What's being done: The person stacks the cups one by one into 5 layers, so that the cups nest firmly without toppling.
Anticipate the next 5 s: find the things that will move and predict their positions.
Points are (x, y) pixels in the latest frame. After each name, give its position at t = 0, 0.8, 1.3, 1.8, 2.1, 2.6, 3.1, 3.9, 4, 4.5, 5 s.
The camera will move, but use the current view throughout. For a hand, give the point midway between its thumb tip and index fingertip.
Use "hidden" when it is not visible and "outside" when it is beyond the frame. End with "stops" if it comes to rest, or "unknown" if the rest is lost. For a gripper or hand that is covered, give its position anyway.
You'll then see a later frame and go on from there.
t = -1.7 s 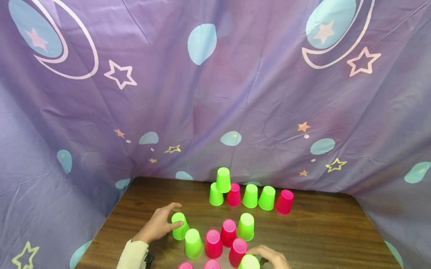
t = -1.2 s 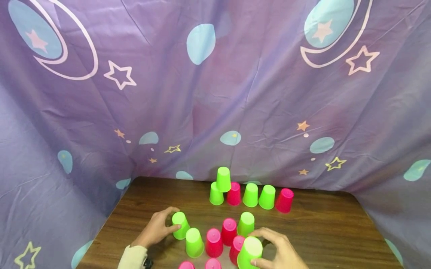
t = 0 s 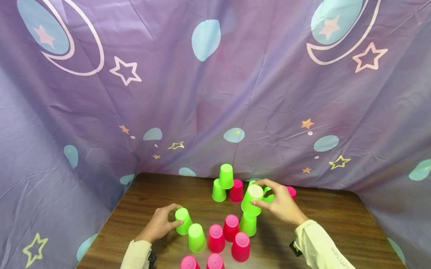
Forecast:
green plastic cup: (253, 200) (250, 183) (251, 180) (247, 177) stops
green plastic cup: (183, 221) (183, 221) (183, 221) (183, 221) (183, 221) (184, 221) (184, 219) (201, 200) (205, 197) (227, 190) (243, 185)
left hand: (191, 212) (191, 213) (191, 213) (191, 214) (191, 213) (191, 213) (192, 211) (207, 192) (211, 190) (232, 182) (250, 178)
right hand: (257, 192) (255, 175) (254, 171) (252, 169) (251, 169) (251, 168) (256, 167) (263, 182) (263, 185) (261, 201) (256, 216)

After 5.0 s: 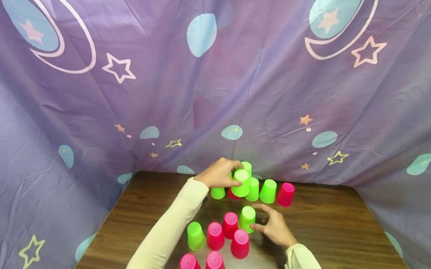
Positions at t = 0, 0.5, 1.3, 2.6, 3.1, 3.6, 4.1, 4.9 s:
green plastic cup: (241, 183) (257, 178) (262, 173) stops
green plastic cup: (247, 220) (247, 221) (248, 221) (262, 210) (273, 194) (283, 182) stops
left hand: (248, 175) (264, 171) (270, 167) (263, 156) (239, 155) (214, 185) (206, 215) (202, 228)
right hand: (255, 213) (254, 213) (254, 213) (269, 202) (281, 188) (290, 175) (291, 171) (290, 171)

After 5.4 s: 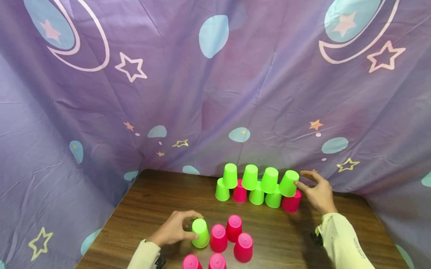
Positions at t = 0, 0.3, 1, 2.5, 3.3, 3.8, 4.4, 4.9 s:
green plastic cup: (200, 233) (202, 225) (212, 200) (237, 160) (240, 160) stops
pink plastic cup: (243, 247) (243, 247) (243, 247) (244, 249) (243, 248) (244, 246) (250, 233) (256, 214)
left hand: (208, 225) (210, 216) (220, 193) (244, 151) (247, 152) (249, 151) (236, 153) (234, 178)
right hand: (301, 176) (300, 177) (264, 204) (249, 241) (250, 239) (250, 236) (256, 224) (263, 205)

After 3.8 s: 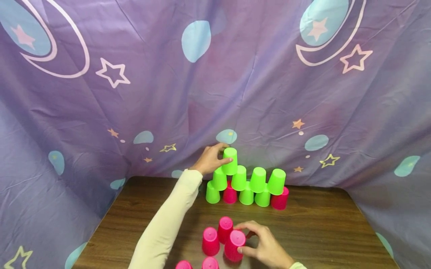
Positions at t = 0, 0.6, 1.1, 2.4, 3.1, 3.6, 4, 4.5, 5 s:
pink plastic cup: (235, 246) (240, 232) (245, 213) (247, 168) (248, 163) (248, 162) (252, 166) stops
pink plastic cup: (210, 241) (210, 241) (210, 241) (210, 242) (210, 242) (210, 239) (210, 234) (210, 220) (212, 205)
left hand: (237, 152) (224, 155) (223, 180) (218, 235) (217, 234) (217, 230) (218, 224) (217, 212) (220, 197)
right hand: (241, 236) (246, 223) (251, 204) (254, 159) (255, 154) (257, 155) (262, 159) (259, 172) (242, 198)

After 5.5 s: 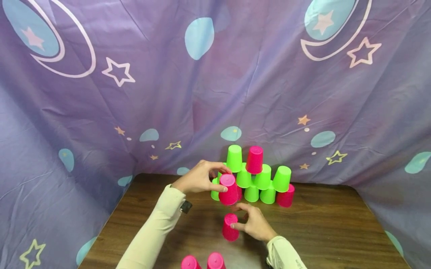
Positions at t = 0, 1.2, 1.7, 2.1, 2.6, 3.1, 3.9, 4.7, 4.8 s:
pink plastic cup: (228, 190) (268, 166) (273, 161) stops
pink plastic cup: (230, 227) (233, 239) (236, 241) (233, 244) (236, 246) (238, 244) (246, 223) (256, 193) (256, 191)
left hand: (235, 181) (276, 159) (282, 154) (285, 155) (287, 154) (281, 149) (229, 162) (210, 229) (207, 234)
right hand: (236, 215) (238, 229) (241, 230) (239, 233) (241, 235) (244, 233) (251, 212) (261, 184) (262, 182)

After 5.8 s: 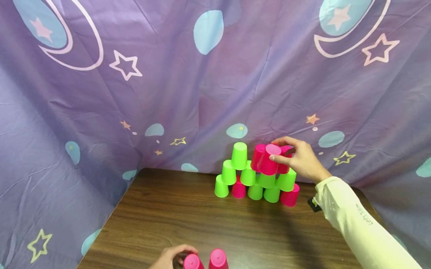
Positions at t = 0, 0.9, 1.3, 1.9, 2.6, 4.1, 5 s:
pink plastic cup: (269, 160) (280, 140) stops
pink plastic cup: (193, 263) (192, 262) (191, 259) (195, 241) (212, 199) (247, 139) (252, 138)
left hand: (201, 259) (198, 259) (197, 253) (202, 231) (218, 191) (254, 131) (258, 130)
right hand: (275, 150) (285, 129) (284, 128) (284, 127) (303, 135) (268, 217) (264, 226)

